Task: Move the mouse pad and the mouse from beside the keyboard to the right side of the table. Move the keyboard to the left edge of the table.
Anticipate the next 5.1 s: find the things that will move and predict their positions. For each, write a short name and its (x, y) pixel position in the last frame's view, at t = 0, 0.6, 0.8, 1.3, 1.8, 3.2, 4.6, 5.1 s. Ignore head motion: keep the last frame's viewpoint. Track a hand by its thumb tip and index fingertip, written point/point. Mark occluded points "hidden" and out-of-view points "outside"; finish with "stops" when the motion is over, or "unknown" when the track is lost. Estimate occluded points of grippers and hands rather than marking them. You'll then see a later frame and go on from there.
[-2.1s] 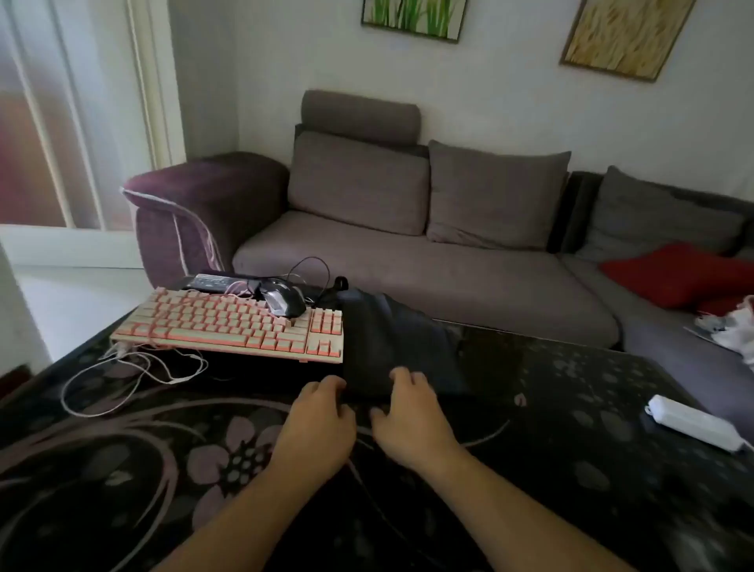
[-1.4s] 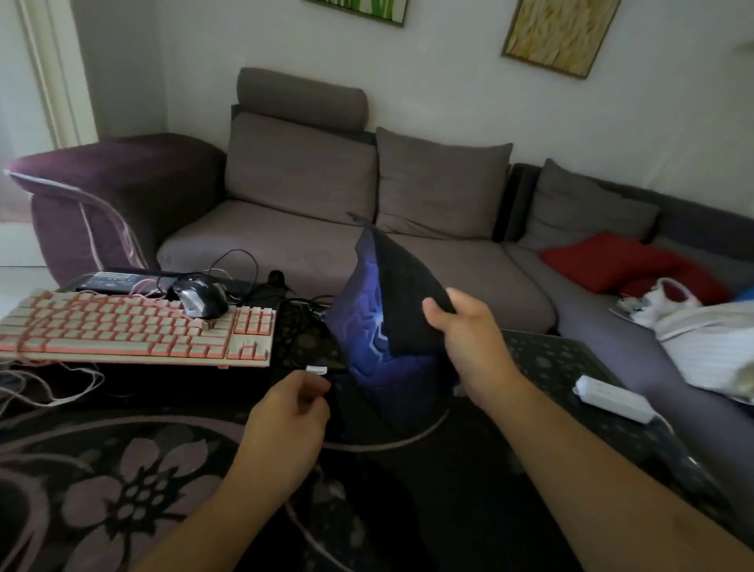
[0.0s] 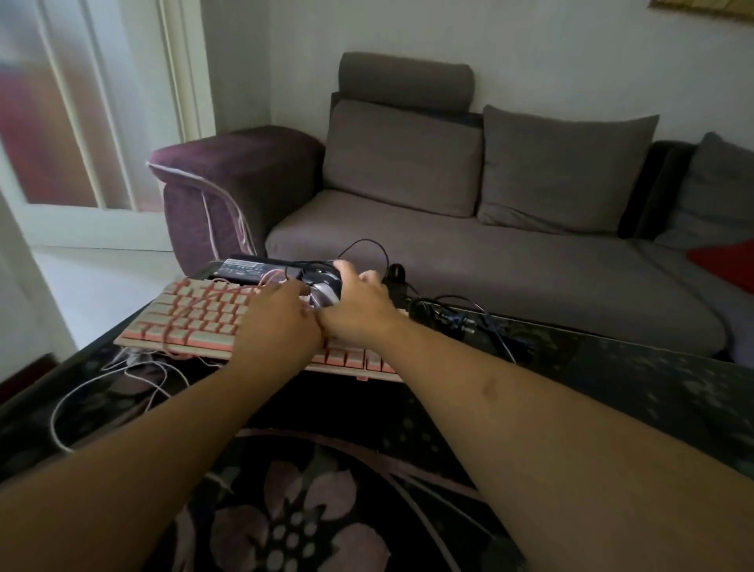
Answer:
black and silver wired mouse: (322, 283) (384, 245) (458, 310) outside outside outside hidden hidden
white and pink keyboard: (242, 327) (242, 327) (242, 327) (242, 327) (242, 327) (242, 327) (242, 327) (276, 332)
left hand: (304, 312)/(309, 294) (311, 234)/(334, 266) (408, 206)/(429, 216) (570, 268)/(581, 311) unknown
right hand: (306, 303)/(334, 259) (369, 260)/(379, 220) (426, 354)/(433, 280) outside outside outside (470, 439)/(464, 411) (378, 336)/(387, 339)

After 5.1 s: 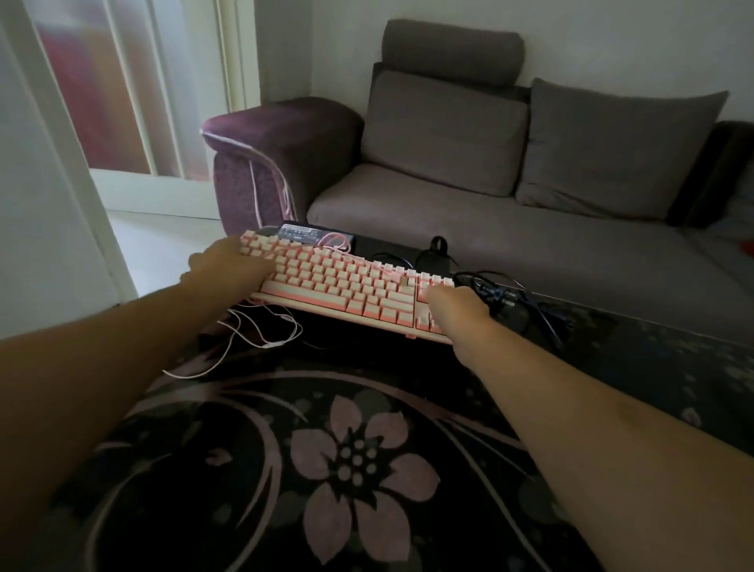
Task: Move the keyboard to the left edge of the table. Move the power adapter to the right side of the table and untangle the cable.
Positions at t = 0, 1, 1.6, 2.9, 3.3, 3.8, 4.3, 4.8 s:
white and pink keyboard: (339, 287) (82, 538) (152, 516) (217, 469) stops
black power adapter brick: (315, 238) (315, 238) (315, 238) (315, 238) (317, 241) (333, 257) (555, 200) outside
left hand: (275, 262)/(249, 251) outside (76, 387)/(26, 361) (259, 339)/(274, 339) (320, 280)/(330, 241) (333, 282)/(336, 245) (625, 232)/(633, 186) outside
right hand: (428, 298)/(432, 303) outside (303, 432)/(331, 415) (444, 380)/(426, 370) (377, 289)/(386, 242) (403, 254)/(409, 267) (666, 157)/(652, 180) outside

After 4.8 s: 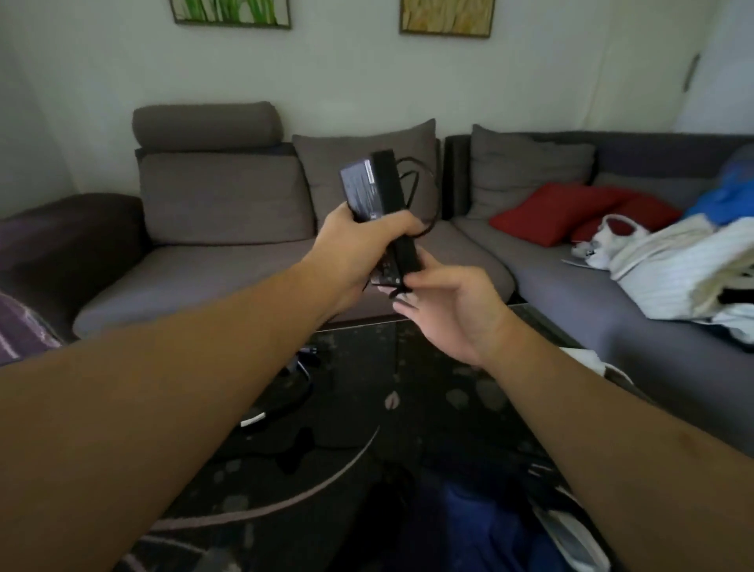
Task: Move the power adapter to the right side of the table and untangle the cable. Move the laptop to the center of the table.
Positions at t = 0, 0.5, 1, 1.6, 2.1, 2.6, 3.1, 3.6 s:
black power adapter brick: (382, 218) (413, 215) (384, 334) (405, 366) (413, 362) stops
black power cord with white tag: (286, 383) (286, 383) (286, 383) (286, 383) (251, 368) (253, 367) (325, 362) (304, 366)
left hand: (420, 230)/(399, 212) (444, 214)/(438, 218) (420, 336)/(387, 323) (376, 409)/(365, 362) (304, 433)/(293, 438) (312, 395)/(293, 393) (402, 390)/(414, 370) (58, 405)/(65, 397)
right hand: (400, 281)/(381, 245) (477, 275)/(466, 287) (483, 340)/(485, 332) (403, 390)/(397, 368) (329, 415)/(318, 408) (481, 364)/(463, 374) (430, 349)/(428, 355) (195, 410)/(197, 397)

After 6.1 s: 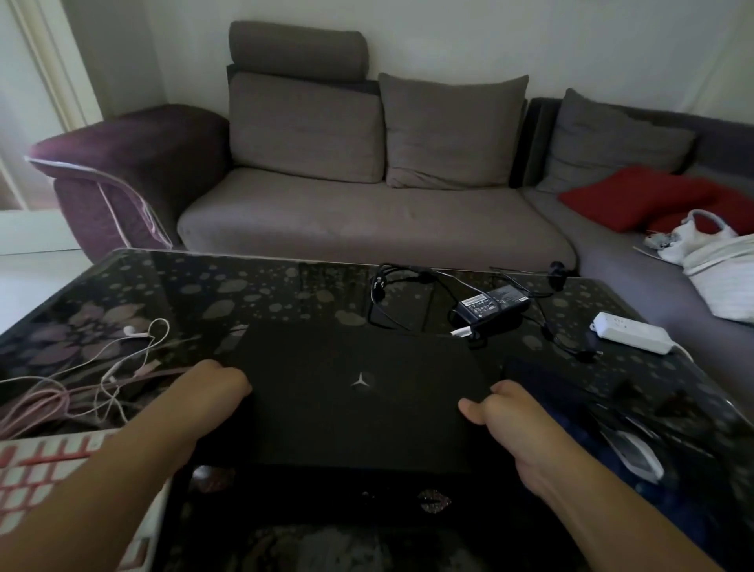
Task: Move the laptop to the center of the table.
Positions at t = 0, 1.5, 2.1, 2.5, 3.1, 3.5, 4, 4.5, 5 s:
black laptop: (360, 389) (351, 359) (351, 359) (356, 361) (362, 347) stops
white wired earphones: (124, 366) (114, 368) (143, 367) stops
left hand: (252, 393)/(252, 391) (209, 411)/(204, 427) (126, 327)/(129, 331) (327, 439)/(329, 364) (335, 428)/(334, 362) (338, 423)/(336, 360) (347, 416)/(343, 356) (346, 403)/(342, 347) (361, 388)/(351, 346)
right hand: (460, 402)/(487, 387) (410, 385)/(411, 357) (361, 405)/(355, 375) (369, 434)/(364, 359) (373, 432)/(364, 371) (381, 430)/(367, 368) (387, 422)/(371, 365) (385, 407)/(371, 354) (385, 383)/(391, 344)

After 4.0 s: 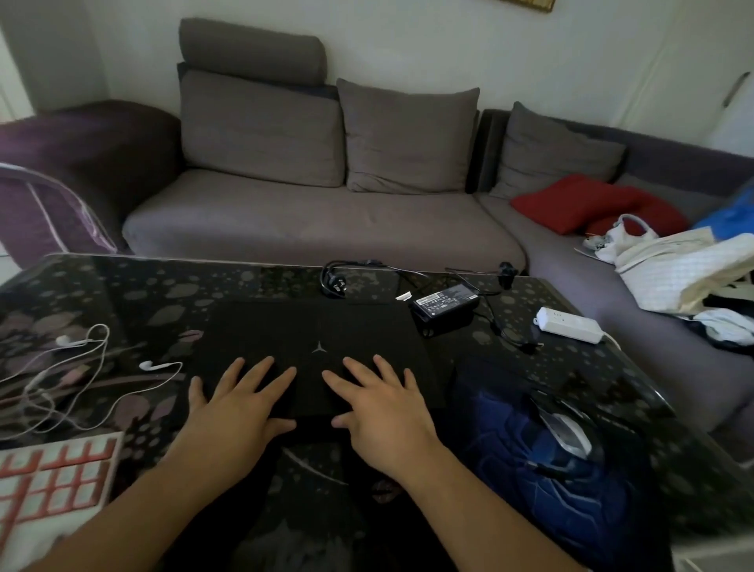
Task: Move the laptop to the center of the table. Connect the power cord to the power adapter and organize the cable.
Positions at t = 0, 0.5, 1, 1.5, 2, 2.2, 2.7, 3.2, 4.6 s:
black power cord with white tag: (359, 278) (359, 278) (359, 278) (359, 278) (359, 278) (359, 278) (358, 274) (361, 255) (386, 319)
left hand: (298, 416)/(294, 357) (297, 404)/(293, 348) (312, 388)/(303, 347) (341, 367)/(323, 323) (338, 408)/(340, 345) (338, 408)/(337, 348) (323, 342)/(331, 330) (314, 310)/(326, 313) (339, 334)/(362, 341)
right hand: (338, 419)/(323, 364) (338, 405)/(323, 354) (336, 381)/(343, 344) (378, 300)/(390, 290) (380, 324)/(401, 310) (378, 327)/(397, 312) (409, 296)/(394, 296) (370, 247)/(376, 255) (435, 280)/(408, 289)

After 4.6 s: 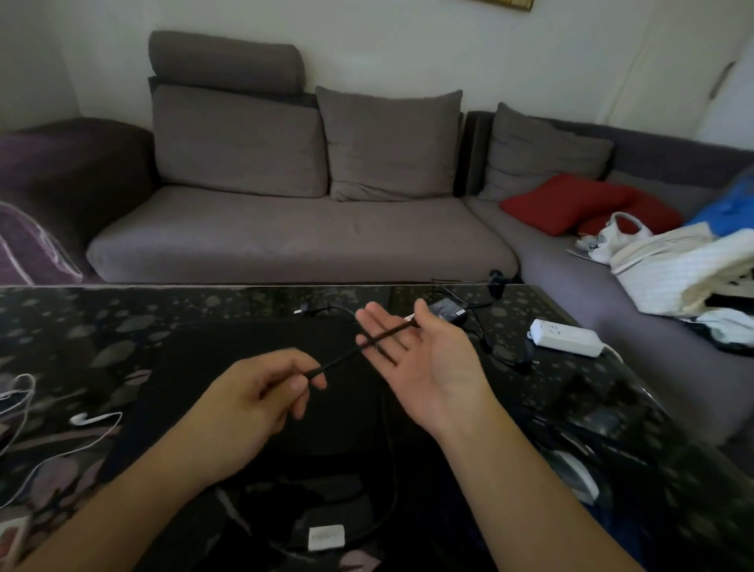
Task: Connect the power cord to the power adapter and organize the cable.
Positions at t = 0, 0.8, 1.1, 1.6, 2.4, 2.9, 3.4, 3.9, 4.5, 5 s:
black power adapter brick: (445, 313) (453, 312) (459, 303) (443, 272) (412, 240) (408, 284) (393, 268) (390, 259) (373, 275) (378, 284)
black power cord with white tag: (359, 350) (517, 334) (524, 323) (553, 271) (515, 256) (494, 285) (445, 305) (445, 305) (419, 338) (424, 359)
left hand: (300, 374)/(326, 383) (460, 338)/(435, 306) (459, 327)/(440, 292) (450, 313)/(462, 241) (406, 290)/(427, 201) (417, 328)/(412, 248) (381, 307)/(393, 234) (372, 282)/(387, 217) (372, 287)/(371, 228) (384, 301)/(379, 239)
right hand: (412, 304)/(383, 314) (500, 335)/(485, 331) (506, 326)/(494, 321) (527, 279)/(525, 261) (491, 283)/(499, 241) (514, 290)/(470, 307) (460, 305)/(427, 338) (442, 308)/(431, 341) (416, 342)/(422, 367) (419, 351)/(421, 367)

